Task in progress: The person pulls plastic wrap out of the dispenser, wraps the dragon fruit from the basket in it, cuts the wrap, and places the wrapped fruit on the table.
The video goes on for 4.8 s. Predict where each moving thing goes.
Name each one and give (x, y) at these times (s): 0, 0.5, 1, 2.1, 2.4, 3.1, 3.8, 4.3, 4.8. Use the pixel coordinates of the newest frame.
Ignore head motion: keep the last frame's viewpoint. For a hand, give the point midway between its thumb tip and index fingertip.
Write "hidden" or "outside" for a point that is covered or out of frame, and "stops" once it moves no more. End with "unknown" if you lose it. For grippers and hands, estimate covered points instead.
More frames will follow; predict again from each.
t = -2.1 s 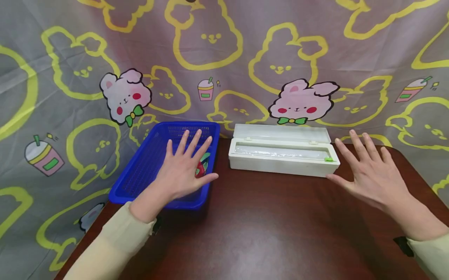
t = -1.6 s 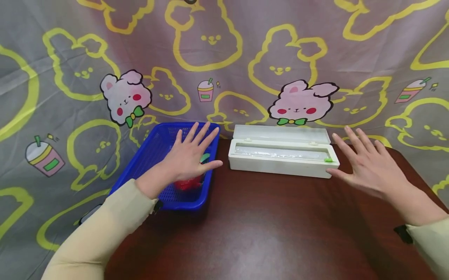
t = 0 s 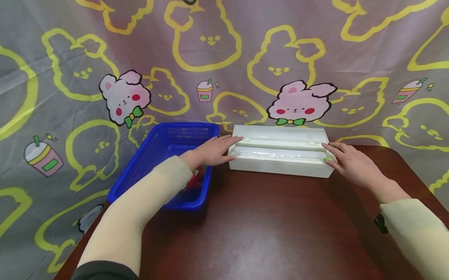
right hand: (326, 155) (324, 156) (321, 156) (318, 157) (317, 157) (320, 154) (321, 150) (320, 149) (317, 149)

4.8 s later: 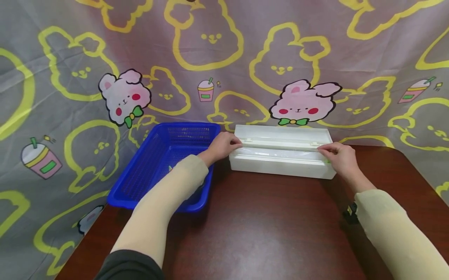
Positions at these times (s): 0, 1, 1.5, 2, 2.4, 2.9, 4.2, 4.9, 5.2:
clear plastic wrap sheet: (281, 151) (283, 146) (284, 143) (286, 141) (287, 139) (288, 138) (294, 127) (296, 120) (297, 117)
left hand: (242, 146) (240, 137) (239, 132) (238, 129) (237, 125) (237, 119) (235, 101) (234, 85) (234, 80)
right hand: (320, 150) (329, 140) (333, 134) (338, 131) (342, 128) (347, 124) (366, 102) (378, 86) (383, 79)

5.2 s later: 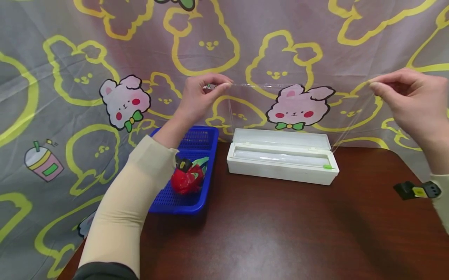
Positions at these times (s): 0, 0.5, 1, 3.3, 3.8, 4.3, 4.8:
clear plastic wrap sheet: (291, 120) (293, 116) (294, 112) (307, 116) (316, 157) (302, 198) (293, 214)
left hand: (231, 84) (229, 76) (226, 67) (212, 87) (207, 158) (210, 205) (218, 238)
right hand: (371, 83) (378, 74) (390, 62) unknown

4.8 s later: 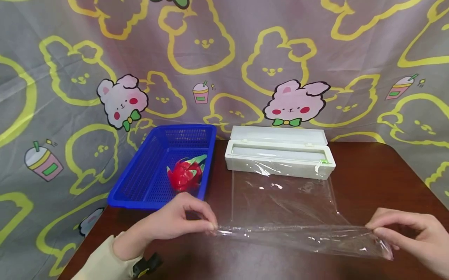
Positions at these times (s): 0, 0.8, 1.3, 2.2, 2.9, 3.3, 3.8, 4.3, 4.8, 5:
clear plastic wrap sheet: (288, 208) (284, 219) stops
left hand: (214, 232) (222, 270) (221, 267) (225, 260) (225, 253) (223, 250) (221, 242) (211, 216) (192, 183) (188, 176)
right hand: (373, 231) (350, 268) (343, 267) (339, 274) (338, 267) (337, 264) (338, 256) (336, 239) (330, 233) (328, 235)

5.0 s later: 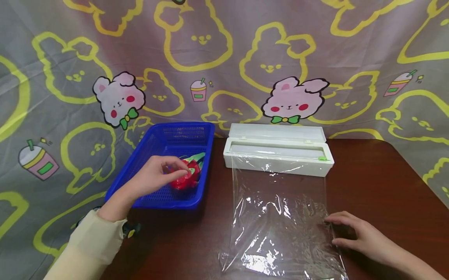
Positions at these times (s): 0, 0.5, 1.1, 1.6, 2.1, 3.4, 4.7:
red and green dragon fruit: (184, 173) (184, 173) (184, 173) (184, 173) (185, 172) (184, 170) (178, 157)
left hand: (186, 174) (181, 159) (180, 156) (181, 165) (189, 171) (186, 170) (176, 157)

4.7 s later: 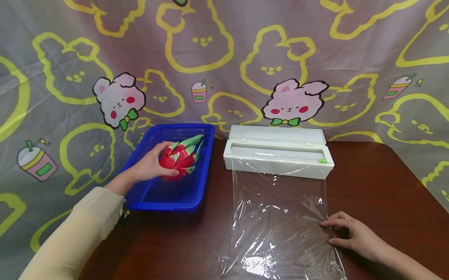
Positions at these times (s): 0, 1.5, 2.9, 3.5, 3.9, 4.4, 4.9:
red and green dragon fruit: (179, 159) (258, 173) (280, 213) (282, 217) stops
left hand: (176, 158) (254, 174) (277, 215) stops

